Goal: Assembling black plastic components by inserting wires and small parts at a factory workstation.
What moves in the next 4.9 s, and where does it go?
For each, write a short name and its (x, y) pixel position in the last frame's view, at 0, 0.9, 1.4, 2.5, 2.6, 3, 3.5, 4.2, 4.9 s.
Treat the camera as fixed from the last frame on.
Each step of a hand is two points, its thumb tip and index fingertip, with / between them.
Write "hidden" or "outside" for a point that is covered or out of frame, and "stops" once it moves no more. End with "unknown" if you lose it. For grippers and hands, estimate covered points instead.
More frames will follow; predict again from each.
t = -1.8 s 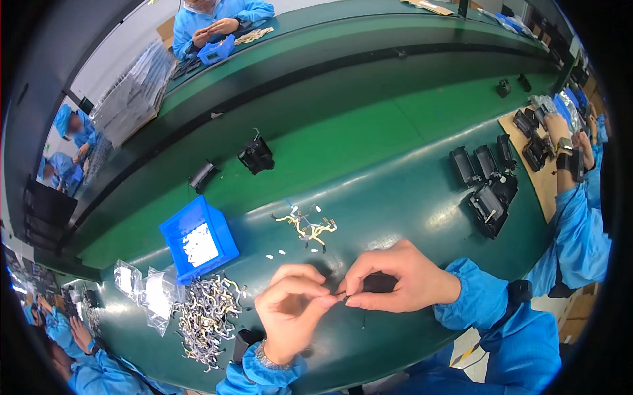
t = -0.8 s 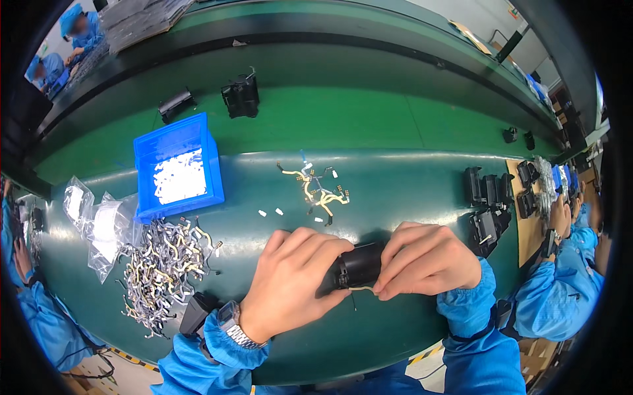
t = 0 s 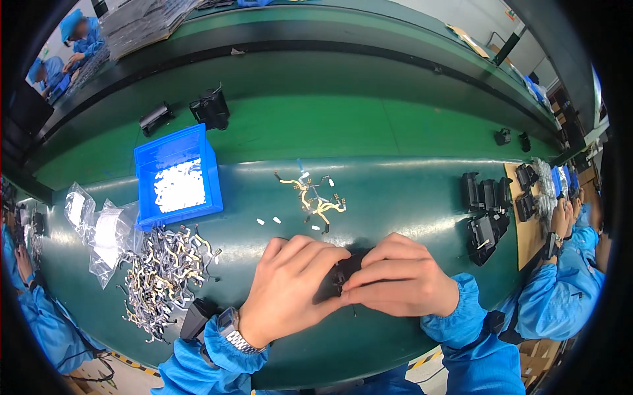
black plastic housing: (351, 268) (361, 277) (357, 276) (341, 251) (341, 250) (338, 254) (376, 108) (226, 102) (226, 102)
black plastic housing: (471, 191) (471, 191) (471, 191) (471, 191) (471, 191) (471, 191) (471, 191) (471, 191) (339, 265)
thin flex cable: (341, 286) (336, 267) (332, 264) (341, 282) (341, 281) (343, 286) (378, 85) (349, 81) (349, 81)
left hand: (337, 298)/(343, 258) (325, 285)/(328, 279) (320, 275)/(324, 271) (338, 293)/(336, 276) (338, 291)/(336, 275) (340, 282)/(335, 268) (324, 255)/(315, 234) (321, 255)/(319, 246) (292, 229)/(293, 229)
right hand: (359, 300)/(350, 296) (353, 299)/(336, 257) (349, 297)/(334, 254) (353, 289)/(356, 279) (354, 292)/(359, 282) (368, 285)/(353, 260) (348, 128)/(372, 106) (470, 210)/(468, 160) (319, 273)/(349, 241)

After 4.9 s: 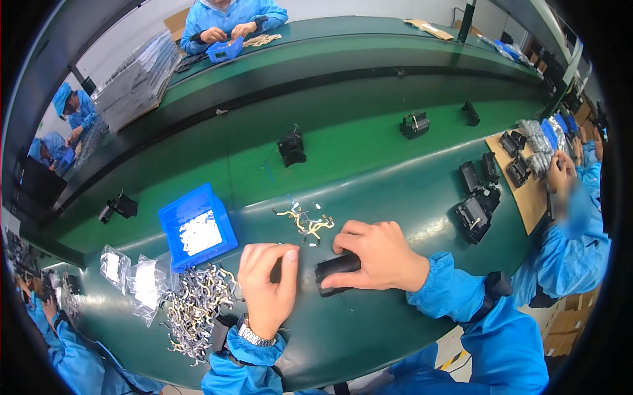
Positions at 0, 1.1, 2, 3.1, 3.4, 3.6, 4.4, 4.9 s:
black plastic housing: (338, 273) (342, 280) stops
thin flex cable: hidden (323, 242) (334, 254) (317, 265) (316, 269) (335, 278) (345, 304) (345, 301)
left hand: (290, 251)/(292, 251) (323, 270)/(307, 255) (317, 269)/(315, 265) (316, 274)/(310, 261) (314, 273)/(303, 270) (323, 283)/(308, 264) (339, 309)/(337, 271) (340, 308)/(338, 271)
right hand: (324, 283)/(346, 251) (333, 255)/(331, 248) (334, 267)/(331, 252) (334, 268)/(326, 262) (334, 280)/(328, 264) (343, 285)/(339, 272) (368, 313)/(368, 309) (367, 309)/(366, 304)

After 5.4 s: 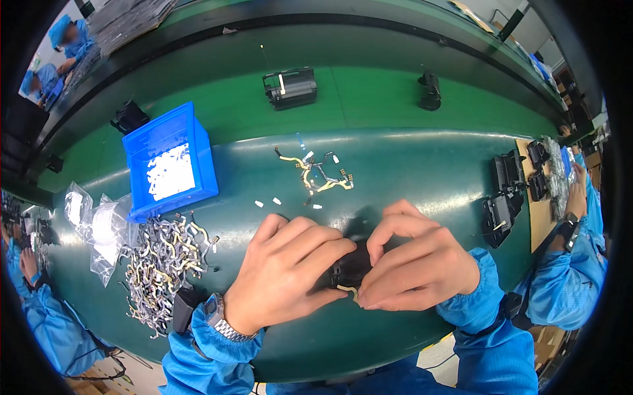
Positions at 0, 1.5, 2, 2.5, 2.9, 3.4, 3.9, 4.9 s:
black plastic housing: (353, 265) (346, 264) (357, 268) (356, 267) (356, 265) (357, 262) (352, 242) (344, 247)
thin flex cable: (348, 289) (336, 276) (331, 262) (329, 257) (324, 254) (331, 282) (339, 277) (338, 279)
left hand: (335, 292)/(348, 250) (322, 277)/(321, 267) (316, 271)/(319, 266) (315, 268)/(314, 267) (316, 256)/(314, 257) (339, 290)/(341, 266) (335, 277)/(335, 263) (336, 266)/(339, 256)
right hand: (368, 307)/(368, 302) (351, 287)/(353, 275) (350, 291)/(334, 250) (350, 288)/(334, 247) (353, 288)/(335, 245) (361, 286)/(337, 244) (354, 279)/(358, 267) (370, 262)/(346, 235)

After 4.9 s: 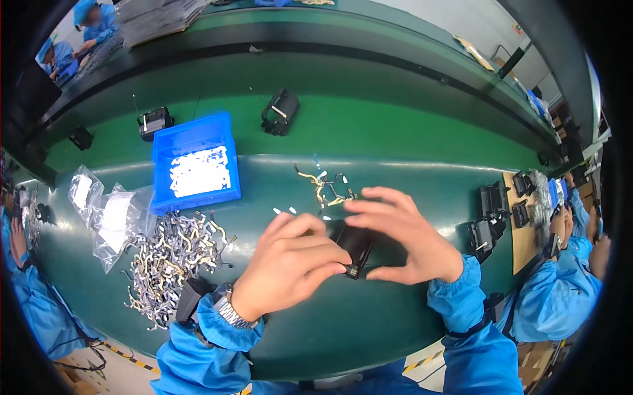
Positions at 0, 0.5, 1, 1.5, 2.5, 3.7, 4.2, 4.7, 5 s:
black plastic housing: (354, 247) (396, 110) (238, 104) stops
black plastic housing: hidden hidden hidden hidden (328, 286) (328, 283) (316, 274) (313, 281) (323, 285)
black plastic housing: hidden hidden hidden hidden (369, 274) (374, 261) (363, 248) stops
black plastic housing: hidden hidden hidden (473, 235) (384, 313) stops
thin flex cable: (351, 270) (400, 91) (248, 81) stops
left hand: (337, 272)/(341, 263) (338, 256)/(337, 246) (326, 250)/(322, 243) (326, 255)/(323, 249) (331, 272)/(336, 255) (325, 263)/(325, 255) (319, 252)/(330, 243) (318, 260)/(330, 235) (320, 263)/(330, 240)
right hand: (367, 270)/(350, 244) (365, 125)/(393, 106) (480, 178)/(493, 144) (472, 217)/(482, 186) (377, 285)/(359, 227) (385, 286)/(369, 230) (379, 288)/(365, 217) (377, 281)/(387, 234) (369, 263)/(365, 222)

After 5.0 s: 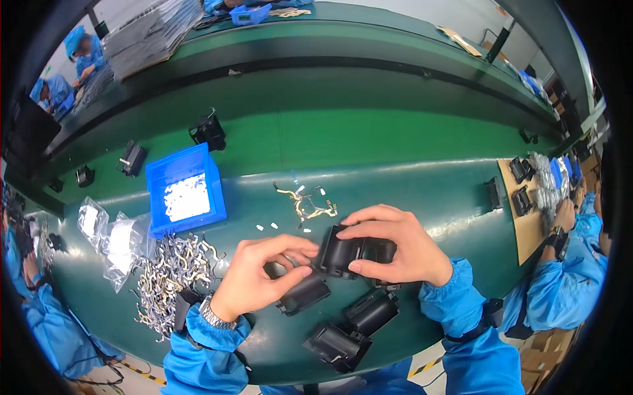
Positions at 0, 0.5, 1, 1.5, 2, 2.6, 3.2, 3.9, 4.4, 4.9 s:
black plastic housing: (379, 257) (395, 292) stops
thin flex cable: (287, 193) (287, 193) (305, 193) (318, 239) (315, 234) (312, 235) (327, 217) (322, 219) (331, 230) (313, 256)
left hand: (306, 273)/(313, 250) (285, 233)/(288, 222) (294, 229)/(298, 222) (325, 260)/(321, 252) (308, 251)/(308, 246) (303, 249)/(299, 245) (242, 226)/(256, 199) (302, 253)/(296, 249) (282, 246)/(279, 217) (303, 254)/(301, 247)
right hand: (352, 270)/(345, 231) (347, 185)/(345, 180) (336, 191)/(338, 184) (329, 245)/(330, 231) (322, 245)/(328, 231) (321, 248)/(327, 234) (339, 226)/(332, 215) (335, 230)/(326, 221) (336, 235)/(332, 225) (327, 261)/(323, 250)

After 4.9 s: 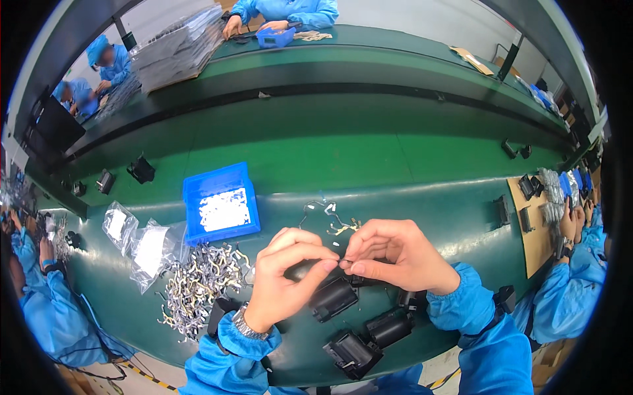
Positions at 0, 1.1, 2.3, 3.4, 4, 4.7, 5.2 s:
black plastic housing: (333, 299) (337, 305) (335, 297) (338, 293) (337, 292) (335, 272) (334, 270)
thin flex cable: (342, 262) (336, 321) (328, 307) (322, 289) (319, 282) (332, 298) (334, 296)
left hand: (330, 263)/(329, 257) (327, 324)/(342, 286) (313, 314)/(311, 301) (314, 304)/(311, 304) (310, 295)/(310, 293) (328, 306)/(323, 293) (327, 304)/(325, 295)
right hand: (352, 268)/(349, 259) (364, 326)/(357, 324) (344, 310)/(336, 305) (352, 300)/(325, 277) (349, 306)/(324, 278) (351, 301)/(334, 285) (346, 305)/(344, 298)

